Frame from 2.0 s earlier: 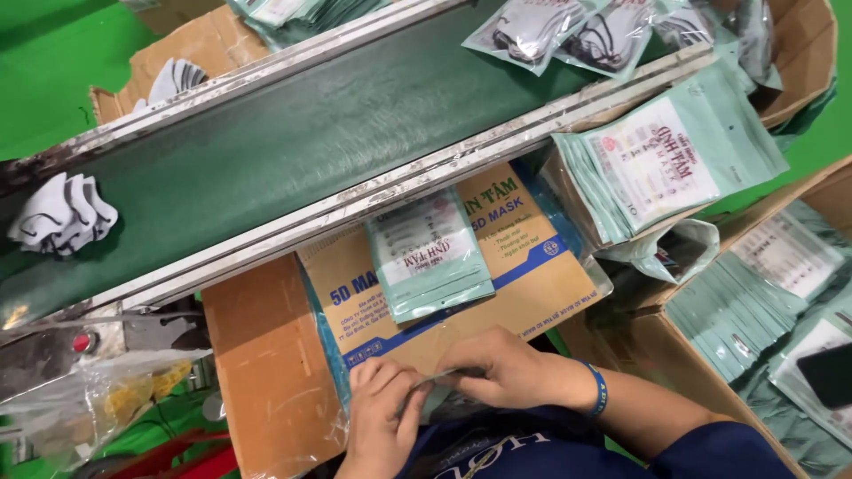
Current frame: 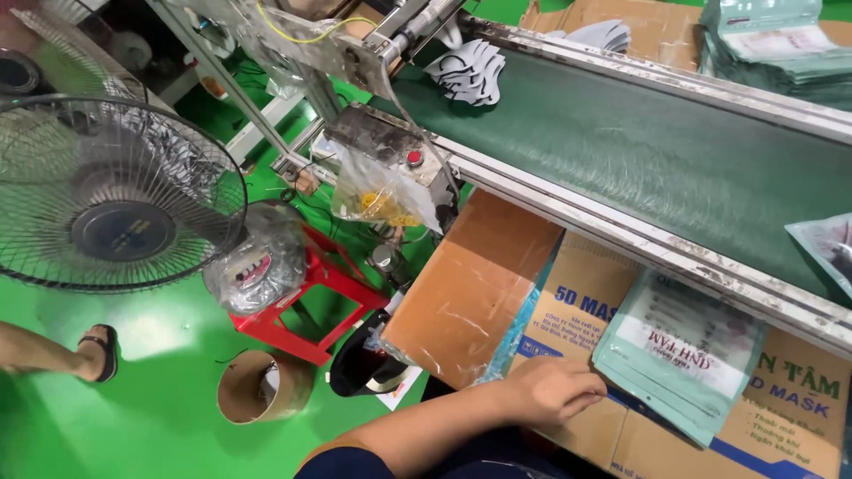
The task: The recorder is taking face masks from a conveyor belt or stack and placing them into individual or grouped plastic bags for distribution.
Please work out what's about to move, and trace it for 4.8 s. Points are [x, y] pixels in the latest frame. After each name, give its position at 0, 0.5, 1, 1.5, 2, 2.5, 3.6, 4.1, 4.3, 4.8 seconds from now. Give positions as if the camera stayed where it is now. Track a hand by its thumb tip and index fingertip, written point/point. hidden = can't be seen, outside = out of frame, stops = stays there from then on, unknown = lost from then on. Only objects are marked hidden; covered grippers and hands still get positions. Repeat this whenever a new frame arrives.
stack of grey face masks: [466, 73] [466, 73] [563, 103] [587, 319] [545, 348] [580, 366] [632, 398] [643, 355] [656, 355] [667, 369]
mint-green plastic mask bag: [679, 349] [679, 349] [679, 349] [679, 349] [679, 349] [679, 349] [693, 364] [721, 362] [690, 357] [650, 365]
left hand: [597, 402]/[598, 393] [544, 197]/[546, 120] [570, 113]/[576, 95] [562, 343]/[565, 257] [534, 355]/[546, 314] [548, 383]/[568, 334] [602, 383]/[618, 373] [611, 362]/[622, 348] [603, 362]/[622, 354] [591, 360]/[628, 367]

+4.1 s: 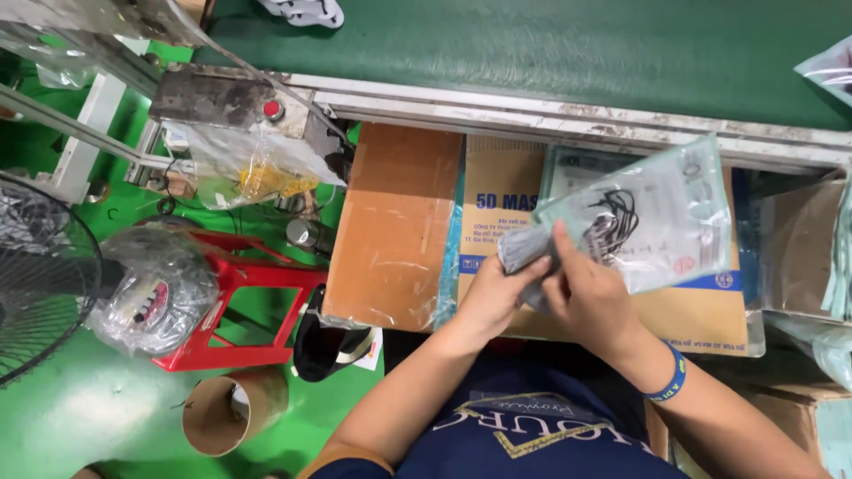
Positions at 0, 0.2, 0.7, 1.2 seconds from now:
stack of grey face masks: [570, 242] [581, 238] [594, 248] [555, 299]
mint-green plastic mask bag: [636, 220] [610, 225] [579, 247] [546, 301]
left hand: [545, 257]/[551, 239] [538, 260]/[552, 245] [527, 263]/[561, 254] [503, 304]/[501, 277]
right hand: [551, 271]/[559, 217] [527, 300]/[519, 249] [518, 329]/[533, 257] [561, 302]/[558, 283]

